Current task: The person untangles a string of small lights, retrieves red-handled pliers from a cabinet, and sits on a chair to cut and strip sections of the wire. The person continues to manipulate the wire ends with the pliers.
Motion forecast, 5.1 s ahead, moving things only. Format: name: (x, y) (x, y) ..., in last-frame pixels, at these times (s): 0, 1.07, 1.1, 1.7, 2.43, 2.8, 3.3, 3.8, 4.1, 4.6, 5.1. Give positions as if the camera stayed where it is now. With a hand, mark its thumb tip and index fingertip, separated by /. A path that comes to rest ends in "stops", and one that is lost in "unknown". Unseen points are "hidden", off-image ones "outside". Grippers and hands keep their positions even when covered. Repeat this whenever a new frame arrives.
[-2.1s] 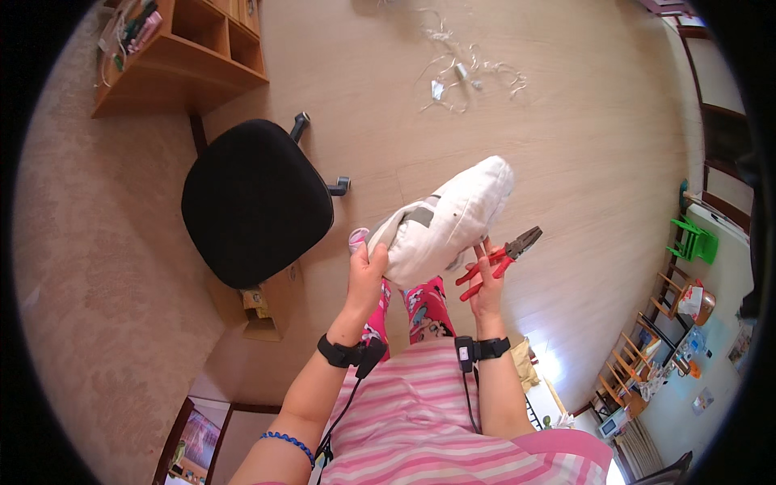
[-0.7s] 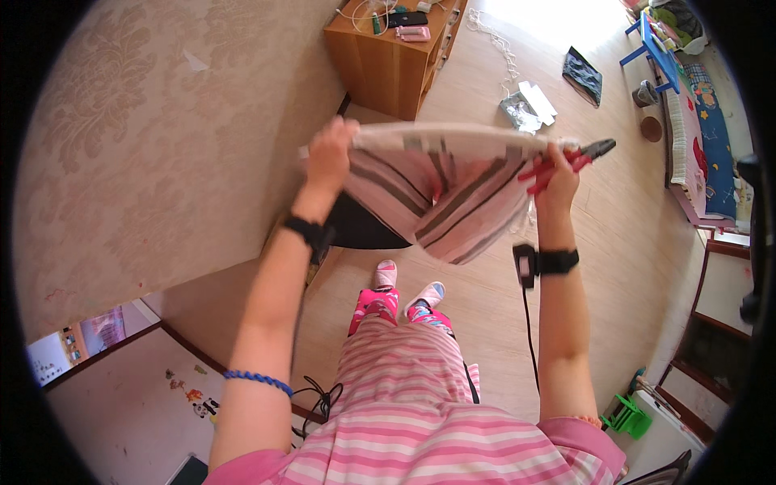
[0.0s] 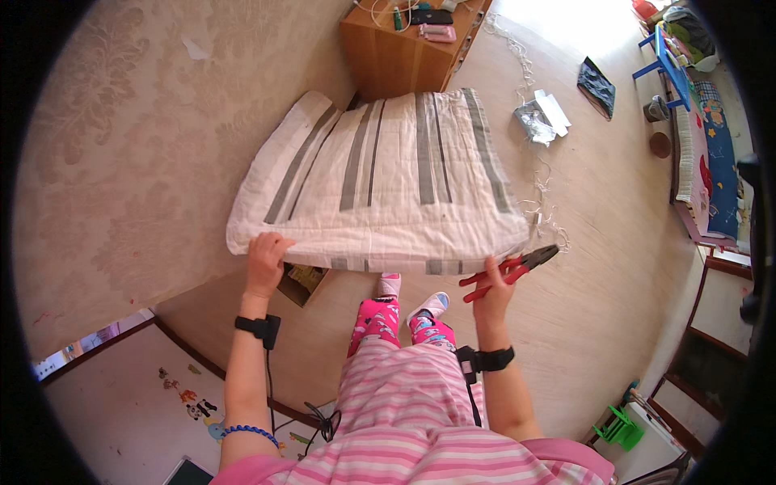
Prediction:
white and gray striped seat cover: (378, 182) (394, 188) (395, 189) (403, 180) (457, 160) (483, 186) stops
red-handled pliers: (513, 269) (455, 239) (456, 237) (469, 227) (553, 309) (567, 279) (573, 251) (578, 252) (574, 251) (572, 244) (567, 255)
left hand: (280, 251)/(292, 241) (330, 200)/(311, 194) (330, 201)/(310, 195) (348, 219)/(326, 195) (454, 200)/(449, 163) (515, 128)/(510, 126) (565, 150)/(564, 155) (579, 141)/(581, 143) (597, 164)/(593, 169) (594, 138)/(580, 140) (576, 90)/(573, 95)
right hand: (491, 258)/(505, 252) (440, 235)/(453, 240) (440, 234)/(454, 239) (451, 227)/(468, 228) (543, 311)/(546, 311) (566, 277)/(560, 273) (570, 246)/(572, 246) (580, 254)/(585, 253) (576, 251)/(581, 248) (572, 246)/(578, 243) (569, 254)/(572, 253)

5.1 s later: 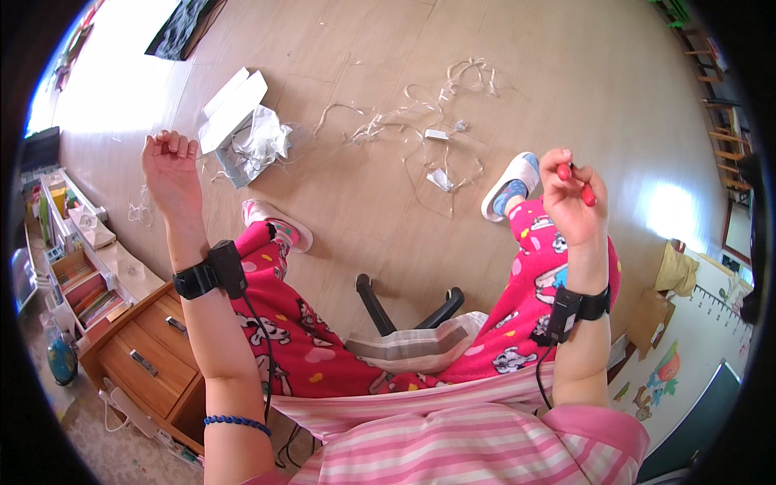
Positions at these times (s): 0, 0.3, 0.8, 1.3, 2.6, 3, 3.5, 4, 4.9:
red-handled pliers: (575, 181) (549, 176) (554, 171) (553, 176) (553, 174) (553, 174) (556, 170) (423, 158) (399, 142)
string of small white lights: (434, 124) (434, 124) (434, 124) (434, 124) (434, 124) (434, 124) (434, 124) (434, 124) (375, 136)
left hand: (154, 144)/(167, 145) (155, 155)/(167, 154) (242, 185)/(234, 191) (245, 184)/(239, 184) (248, 182)/(243, 176) (249, 182)/(244, 176) (252, 182)/(246, 177) (272, 187)/(265, 181) (312, 168)/(309, 149)
right hand: (575, 173)/(571, 160) (547, 175)/(542, 155) (551, 182)/(541, 151) (552, 188)/(537, 152) (557, 186)/(540, 146) (559, 189)/(545, 150) (553, 185)/(538, 140) (416, 172)/(412, 152) (391, 168)/(383, 137)

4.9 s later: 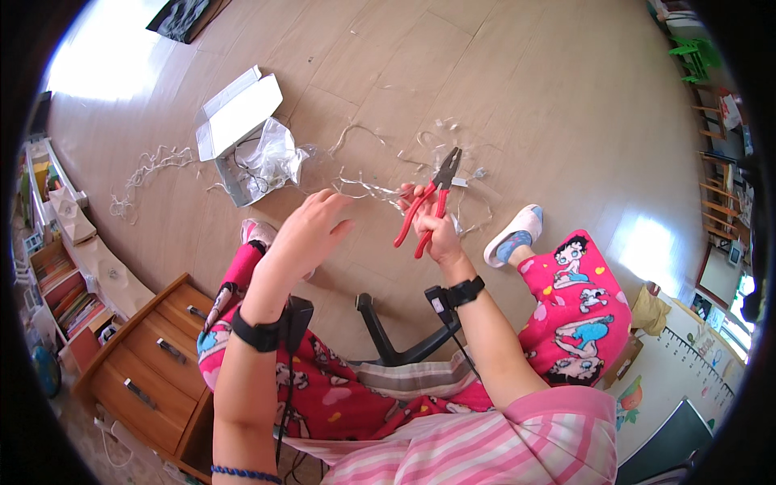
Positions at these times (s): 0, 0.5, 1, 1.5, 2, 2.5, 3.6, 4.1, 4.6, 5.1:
red-handled pliers: (433, 198) (455, 252) (498, 256) (647, 346) (688, 382) (697, 377) (628, 483) outside hidden hidden
string of small white lights: (406, 184) (400, 192) (412, 200) (454, 206) (484, 217) (474, 226) (467, 273) (457, 287) (474, 288) (459, 242)
left hand: (349, 224)/(346, 200) (377, 219)/(381, 231) (346, 243)/(351, 259) (331, 214)/(343, 229) (305, 188)/(319, 203) (278, 167)/(294, 181) (380, 221)/(391, 181) (432, 302)/(454, 274) (468, 296)/(478, 283) (420, 283)/(417, 283)
right hand: (420, 223)/(417, 190) (436, 265)/(434, 225) (483, 249)/(495, 209) (622, 312)/(658, 276) (670, 355)/(705, 327) (686, 365)/(713, 335) (625, 453)/(634, 430) (619, 466)/(623, 444) (645, 481)/(668, 459) unknown

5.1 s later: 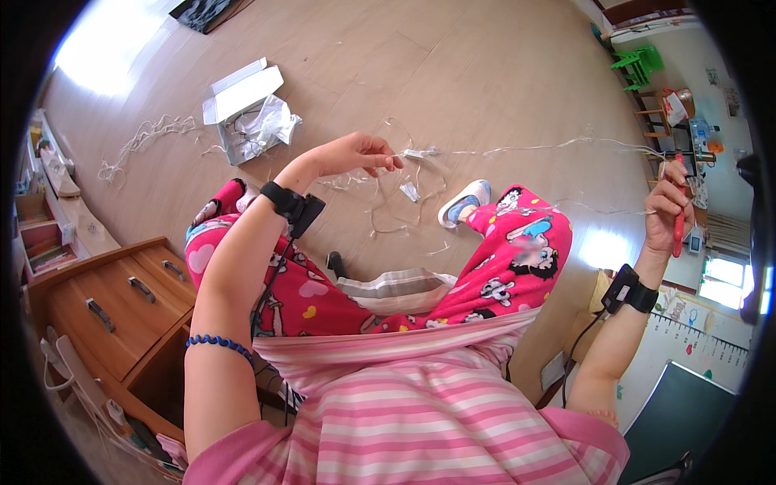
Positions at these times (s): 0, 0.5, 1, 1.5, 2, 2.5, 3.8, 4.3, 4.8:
red-handled pliers: (679, 200) (609, 161) (572, 138) (470, 148) (471, 102) (466, 140) (458, 118) stops
string of small white lights: (418, 161) (407, 150) (416, 141) (407, 165) (410, 150) (405, 151) (399, 141) (394, 136) (395, 131)
left hand: (392, 160)/(389, 168) (335, 140)/(333, 139) (301, 140)/(300, 150) (291, 159)/(298, 132) (300, 112)/(319, 105) (315, 151)/(318, 149) (357, 129)/(354, 128) (360, 120)/(364, 120) (372, 116)/(379, 119)
right hand: (687, 207)/(683, 172) (612, 177)/(608, 144) (574, 161)/(563, 136) (470, 166)/(460, 157) (470, 124)/(460, 114) (469, 158)/(462, 153) (405, 97)/(407, 92) (393, 105)/(393, 106) (407, 125)/(408, 127)

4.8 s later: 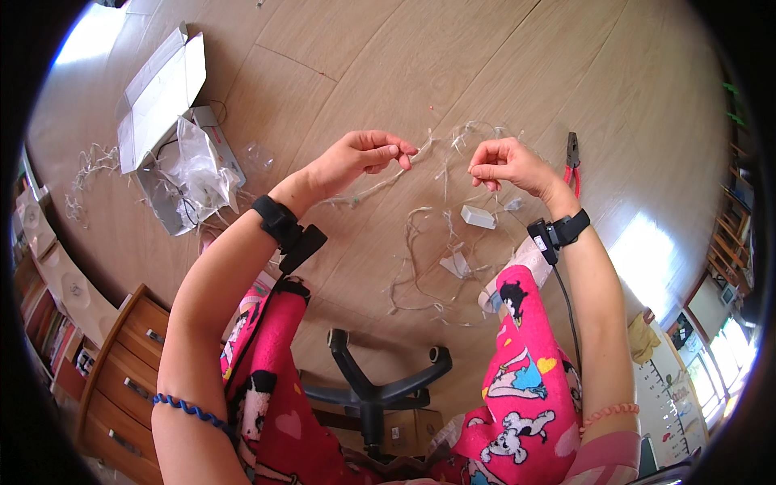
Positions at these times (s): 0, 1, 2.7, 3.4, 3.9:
left hand: (398, 148)/(414, 153) (391, 122)/(394, 136) (357, 109)/(365, 116) (381, 101)/(388, 110) (375, 107)/(381, 115)
right hand: (474, 171)/(476, 174) (513, 114)/(518, 119) (517, 131)/(517, 134) (458, 132)/(463, 132) (477, 134)/(478, 136)

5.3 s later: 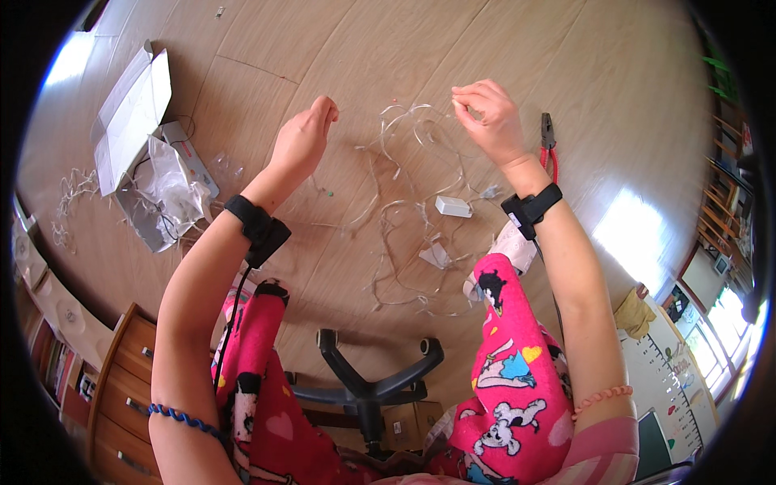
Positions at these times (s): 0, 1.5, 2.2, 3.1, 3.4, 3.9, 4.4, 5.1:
red-handled pliers: (548, 148) (548, 148) (548, 148) (578, 180) (662, 464) outside outside outside
string of small white lights: (412, 179) (417, 199) (420, 198) (435, 266) outside outside outside outside
left hand: (331, 112)/(327, 116) (433, 171)/(450, 190) (436, 181)/(428, 206) (347, 269)/(340, 272) outside outside stops
right hand: (460, 103)/(461, 103) (446, 178)/(447, 168) (451, 179)/(444, 168) (574, 205)/(566, 193) (624, 483)/outside outside outside outside

